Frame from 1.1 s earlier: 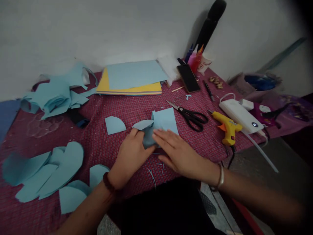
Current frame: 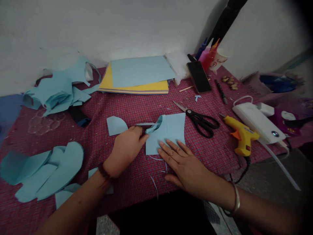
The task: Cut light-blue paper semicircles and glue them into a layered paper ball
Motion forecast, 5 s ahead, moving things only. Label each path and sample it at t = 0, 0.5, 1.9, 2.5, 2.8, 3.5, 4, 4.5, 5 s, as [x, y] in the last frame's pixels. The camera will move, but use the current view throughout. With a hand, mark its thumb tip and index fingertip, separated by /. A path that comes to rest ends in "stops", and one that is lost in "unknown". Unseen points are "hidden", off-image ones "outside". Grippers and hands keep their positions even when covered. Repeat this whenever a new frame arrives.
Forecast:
light-blue paper sheet with curved cutout: [169, 132] [170, 130] [169, 138] [166, 129] [166, 126] [167, 125] stops
light-blue folded quarter-circle paper: [145, 125] [144, 122] [143, 115] [143, 115] [147, 114] [148, 142] [157, 136] [149, 141] [147, 141]
left hand: [146, 133]/[141, 137] [144, 132]/[141, 138] [152, 180]/[161, 152] [141, 132]/[144, 125] [139, 121]/[141, 123] [142, 138]/[147, 134] [148, 131]/[150, 122] [139, 154]/[145, 149] [137, 155]/[144, 151]
right hand: [165, 173]/[157, 151] [162, 170]/[150, 155] [168, 114]/[164, 112] [160, 169]/[152, 149] [159, 151]/[154, 147] [162, 149]/[156, 144] [160, 140]/[167, 146] [158, 144]/[164, 152] [158, 145]/[165, 153]

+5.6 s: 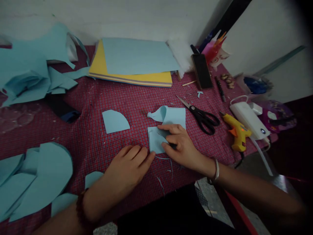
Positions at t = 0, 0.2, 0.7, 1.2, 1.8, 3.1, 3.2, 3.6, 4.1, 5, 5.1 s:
light-blue paper sheet with curved cutout: [172, 120] [172, 120] [172, 120] [172, 120] [172, 120] [172, 120] [172, 120] [172, 120] [172, 120] [173, 127] [175, 127]
light-blue folded quarter-circle paper: [156, 140] [156, 139] [156, 139] [155, 138] [157, 138] [158, 138] [158, 137] [160, 137] [164, 140] [173, 144] [174, 144]
left hand: [143, 162]/[154, 155] [143, 159]/[153, 154] [142, 159]/[153, 152] [142, 158]/[153, 154] [141, 156]/[156, 151] [141, 160]/[156, 152] [140, 160]/[156, 152] [142, 157]/[155, 151] [143, 158]/[155, 152] [149, 137]/[150, 129] [149, 138]/[150, 131]
right hand: [163, 143]/[172, 152] [163, 143]/[170, 149] [163, 142]/[168, 146] [163, 142]/[168, 146] [163, 142]/[168, 146] [163, 143]/[166, 146] [163, 142]/[166, 146] [167, 139]/[162, 132] [170, 164]/[160, 152] [164, 172]/[159, 153] [164, 172]/[159, 152]

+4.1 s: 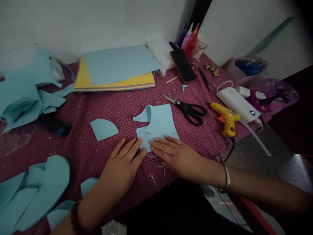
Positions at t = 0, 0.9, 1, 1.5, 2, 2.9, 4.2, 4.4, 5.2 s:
light-blue paper sheet with curved cutout: [159, 126] [163, 125] [164, 125] [167, 126] [160, 129] [162, 177] [165, 169] [166, 169] [170, 170]
light-blue folded quarter-circle paper: [146, 139] [145, 142] [146, 141] [148, 141] [143, 146] [166, 203] [168, 198] [168, 198] [172, 200]
black-handled scissors: [186, 109] [186, 109] [186, 109] [186, 109] [186, 109] [242, 228] [217, 214] [217, 215] [219, 213]
left hand: [134, 159]/[146, 152] [139, 139]/[138, 131] [138, 139]/[138, 133] [150, 144]/[146, 140] [146, 154]/[144, 146] [172, 213]/[166, 199] [175, 206]/[166, 185] [176, 207]/[166, 184] [178, 210]/[173, 194]
right hand: [161, 161]/[149, 151] [156, 169]/[150, 152] [156, 170]/[149, 151] [158, 169]/[150, 150] [189, 124]/[181, 116] outside/[223, 209] outside/[198, 200] outside/[199, 201] outside/[200, 198]

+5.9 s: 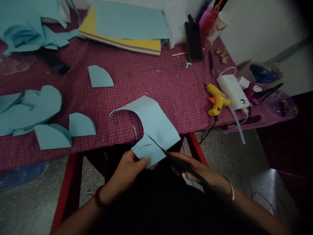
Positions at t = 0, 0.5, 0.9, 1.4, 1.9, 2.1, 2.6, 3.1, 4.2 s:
light-blue paper sheet with curved cutout: [155, 124] [155, 125] [159, 127] [159, 127] [163, 129] [163, 129] [164, 132] [166, 132] [169, 131]
light-blue folded quarter-circle paper: [149, 153] [148, 153] [149, 156] [152, 158] [150, 159] [149, 160] [148, 164] [151, 166] [151, 172]
black-handled scissors: [178, 163] [177, 162] [179, 164] [177, 166] [177, 167] [177, 167] [176, 168] [175, 168] [173, 171]
left hand: [152, 160]/[153, 157] [152, 160]/[153, 159] [151, 162]/[152, 159] [152, 165]/[155, 166] [147, 166]/[149, 168] [147, 167]/[149, 170] [145, 172]/[149, 172] [146, 174]/[152, 174] [145, 179]/[152, 177]
right hand: [186, 177]/[167, 155] [182, 177]/[166, 157] [186, 179]/[169, 159] [184, 184]/[166, 158] [182, 182]/[166, 160] [183, 183]/[166, 160] [185, 184]/[167, 163] [180, 186]/[164, 163] [180, 191]/[161, 164]

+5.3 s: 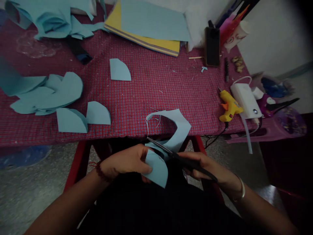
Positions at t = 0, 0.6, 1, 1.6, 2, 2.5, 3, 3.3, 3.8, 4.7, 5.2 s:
light-blue paper sheet with curved cutout: [180, 129] [178, 127] [178, 127] [178, 127] [178, 127] [178, 127] [178, 127] [178, 127] [173, 128] [100, 33] outside
light-blue folded quarter-circle paper: [156, 169] [157, 168] [159, 168] [159, 168] [158, 168] [157, 169] [158, 168] [150, 155] [171, 150] hidden hidden
black-handled scissors: [183, 161] [185, 163] [185, 162] [186, 165] [187, 163] [189, 162] [191, 159] [193, 100] stops
left hand: [150, 175]/[156, 175] [151, 172]/[159, 169] [153, 173]/[159, 171] [155, 172]/[161, 170] [152, 171]/[159, 171] [150, 170]/[160, 170] [151, 171]/[160, 169] [149, 161]/[150, 156] [167, 155]/[162, 159] unknown
right hand: [194, 175]/[173, 157] [193, 178]/[168, 156] [194, 179]/[168, 155] [191, 180]/[168, 154] [193, 180]/[171, 155] [196, 176]/[173, 155] [197, 172]/[177, 151] [197, 110]/[197, 95] [174, 130]/[172, 118] [177, 106]/[171, 99] [153, 96]/[145, 85]

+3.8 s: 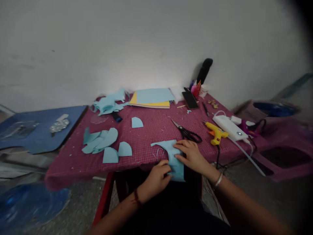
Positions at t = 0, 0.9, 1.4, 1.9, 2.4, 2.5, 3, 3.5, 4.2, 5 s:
light-blue paper sheet with curved cutout: [173, 152] [129, 108] [115, 94] stops
light-blue folded quarter-circle paper: [176, 171] hidden hidden [128, 123] [151, 117] [152, 118] [156, 120] [152, 116] [147, 122] [150, 123]
right hand: [176, 155]/[173, 146] [175, 137]/[170, 133] [157, 133]/[152, 127] [146, 126]/[143, 125] [155, 114]/[150, 120] [156, 114]/[150, 121] [161, 114]/[151, 116] [156, 115]/[153, 117] [153, 121]/[149, 119] [153, 119]/[150, 123]

